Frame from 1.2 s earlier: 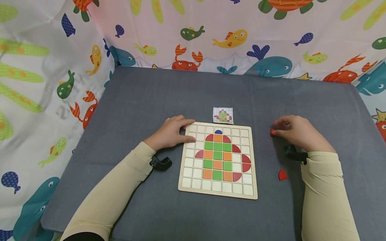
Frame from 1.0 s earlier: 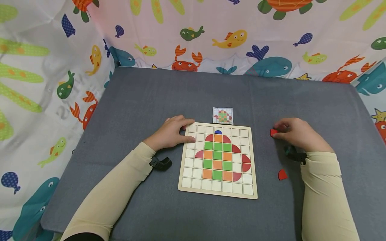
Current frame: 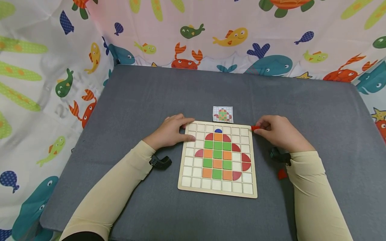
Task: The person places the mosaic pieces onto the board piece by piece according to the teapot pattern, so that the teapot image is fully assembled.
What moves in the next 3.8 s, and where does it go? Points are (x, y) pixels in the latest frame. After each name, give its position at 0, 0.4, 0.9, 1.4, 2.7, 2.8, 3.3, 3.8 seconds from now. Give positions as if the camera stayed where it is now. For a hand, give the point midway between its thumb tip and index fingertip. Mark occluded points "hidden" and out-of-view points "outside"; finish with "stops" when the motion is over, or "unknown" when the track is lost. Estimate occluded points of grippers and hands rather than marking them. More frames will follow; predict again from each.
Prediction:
red quarter-circle mosaic piece: (255, 129) (243, 130) (217, 145) (207, 153) (197, 158) (197, 158) stops
right hand: (255, 130) (244, 132) (218, 146) (208, 154) (197, 159) stops

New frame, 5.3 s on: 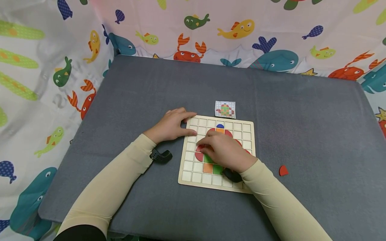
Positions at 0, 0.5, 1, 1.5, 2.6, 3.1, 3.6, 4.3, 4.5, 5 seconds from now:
red quarter-circle mosaic piece: (283, 171) (283, 171) (283, 171) (283, 171) (283, 171) (283, 171) (283, 171) (283, 171) (283, 169) (274, 165)
right hand: (200, 149) (202, 148) (201, 144) (204, 146) (204, 146) (229, 146) (252, 158) (276, 167) (277, 168) (270, 165)

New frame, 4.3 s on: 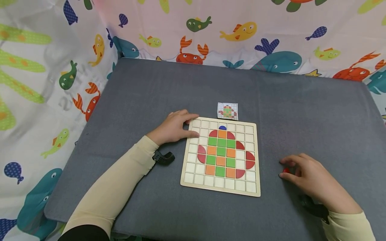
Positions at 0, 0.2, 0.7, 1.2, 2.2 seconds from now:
red quarter-circle mosaic piece: (286, 171) (286, 171) (277, 167) (244, 150) (192, 148)
right hand: (279, 169) (280, 170) (273, 168) (246, 152) (194, 147)

